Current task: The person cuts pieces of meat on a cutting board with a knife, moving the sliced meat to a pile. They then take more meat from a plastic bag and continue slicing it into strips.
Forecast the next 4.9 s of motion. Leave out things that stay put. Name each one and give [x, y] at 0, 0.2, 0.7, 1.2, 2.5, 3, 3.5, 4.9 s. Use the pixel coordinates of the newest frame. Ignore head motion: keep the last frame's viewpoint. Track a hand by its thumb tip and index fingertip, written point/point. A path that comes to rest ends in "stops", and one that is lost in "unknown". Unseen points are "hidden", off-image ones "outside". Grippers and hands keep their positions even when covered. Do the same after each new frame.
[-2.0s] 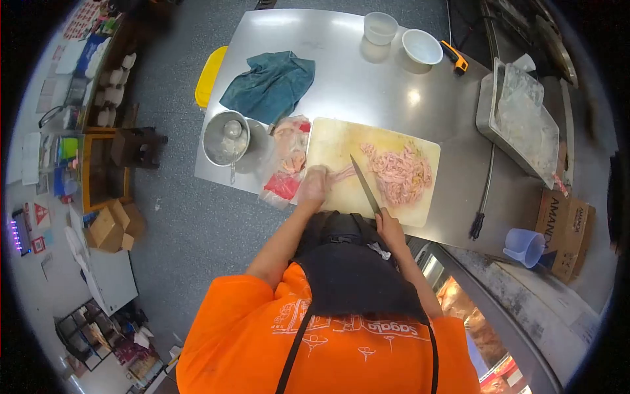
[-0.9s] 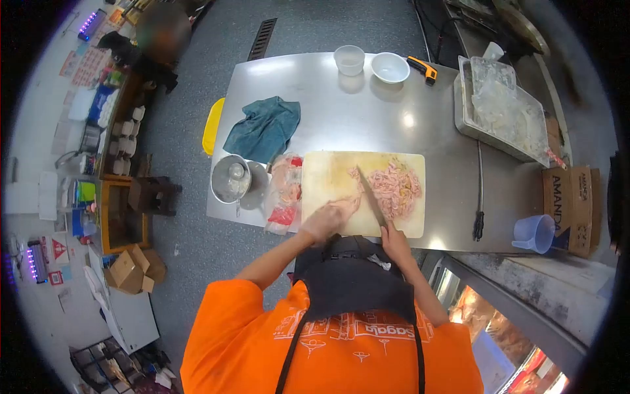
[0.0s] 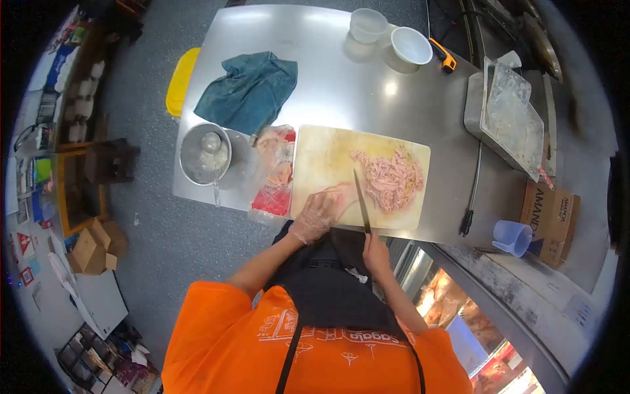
long kitchen knife: [363, 209] [351, 162] [344, 178] [346, 188] [360, 197] [350, 174] [340, 192] [350, 200]
piece of raw pink meat: [339, 196] [336, 196] [330, 199] [321, 197] [333, 203] [326, 203] stops
left hand: [333, 218]/[343, 200] [329, 219]/[336, 204] [327, 221]/[335, 203] [322, 208]/[327, 196] [312, 221]/[319, 212] [309, 221]/[315, 210] [318, 221]/[321, 215] [329, 205]/[332, 200]
right hand: [368, 233]/[372, 229] [356, 191]/[359, 187] [344, 203]/[350, 195] [350, 215]/[355, 213] [363, 229]/[368, 224] [350, 200]/[356, 198] [349, 217]/[354, 215] [355, 223]/[360, 222]

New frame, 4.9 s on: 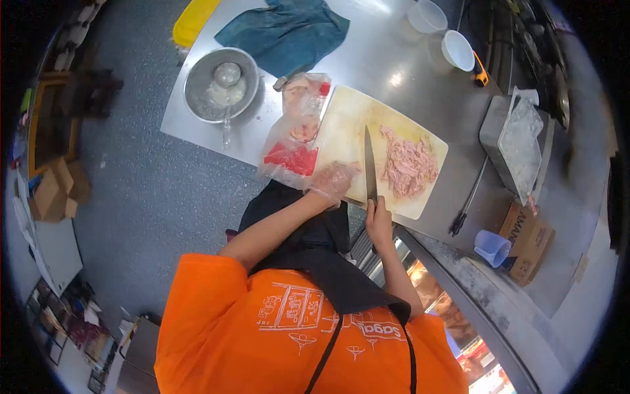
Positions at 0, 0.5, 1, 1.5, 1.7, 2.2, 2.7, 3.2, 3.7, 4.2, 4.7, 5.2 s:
long kitchen knife: [371, 175] [385, 194] [381, 177] [382, 183] [378, 185] [373, 166] [374, 165] [362, 157] [364, 174] [352, 137] [412, 179] [375, 177]
clear and red plastic meat bag: [296, 130] [296, 130] [296, 130] [296, 130] [296, 130] [296, 130] [296, 130] [296, 130] [296, 130] [296, 130] [296, 130] [304, 111]
piece of raw pink meat: [346, 171] [355, 144] [360, 170] [369, 160] [361, 163] [357, 169] [347, 169] [347, 171] [343, 169] [326, 173] [373, 175] hidden
left hand: [347, 176]/[350, 171] [367, 149]/[366, 149] [337, 186]/[342, 179] [372, 158]/[373, 155] [370, 138]/[373, 132] [357, 173]/[360, 166] [349, 188]/[356, 181] [353, 182]/[351, 179] [322, 173]/[323, 169] [318, 176]/[324, 169] [359, 174]/[354, 174] [323, 133]/[314, 130]
right hand: [373, 201]/[375, 201] [377, 218]/[378, 216] [377, 203]/[379, 205] [376, 207]/[377, 208] [372, 209]/[373, 207] [383, 193]/[386, 192] [382, 193]/[385, 191] [368, 182]/[373, 180] [356, 203]/[360, 199] [345, 175]/[353, 168] [396, 204]/[400, 200] [364, 206]/[368, 201]

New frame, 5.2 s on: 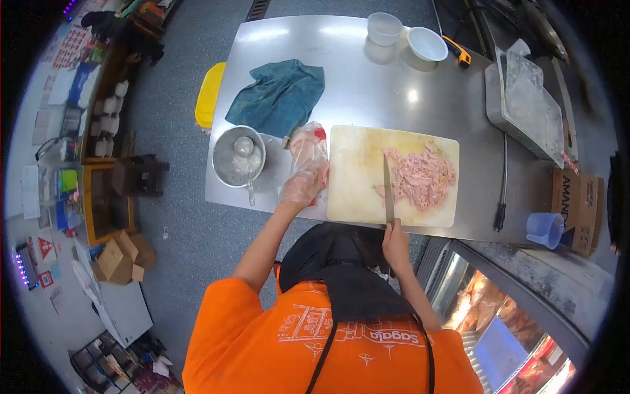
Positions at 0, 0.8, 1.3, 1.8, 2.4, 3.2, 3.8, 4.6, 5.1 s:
long kitchen knife: [389, 197] [402, 197] [377, 205] [391, 202] [387, 212] [372, 185] [380, 195] [373, 206] [371, 210]
clear and red plastic meat bag: [307, 160] [304, 175] stops
piece of raw pink meat: hidden [318, 170] [364, 194] [367, 203] [367, 202] [361, 200] [359, 200] [354, 201] hidden
left hand: [324, 172]/[319, 173] [327, 170]/[328, 173] [355, 197]/[357, 194] [349, 215]/[348, 211] [360, 200]/[358, 196] [364, 198]/[357, 197] [347, 214]/[355, 205] [352, 211]/[352, 207] [310, 186]/[309, 187]
right hand: [385, 227]/[390, 222] [401, 223]/[405, 221] [388, 228]/[393, 226] [395, 227]/[399, 224] [391, 238]/[396, 235] [376, 212]/[382, 208] [387, 222]/[391, 221] [379, 228]/[385, 225] [377, 233]/[381, 229]

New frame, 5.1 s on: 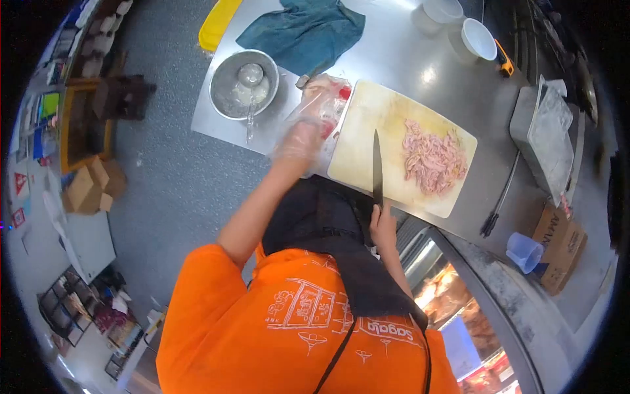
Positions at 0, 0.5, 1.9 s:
long kitchen knife: [378, 179] [388, 175] [415, 179]
piece of raw pink meat: hidden [305, 123] [395, 136]
left hand: [321, 136]/[319, 137] [307, 127]/[306, 117] [395, 149]/[400, 143]
right hand: [378, 206]/[383, 202] [384, 203]/[387, 201] [405, 205]/[405, 205]

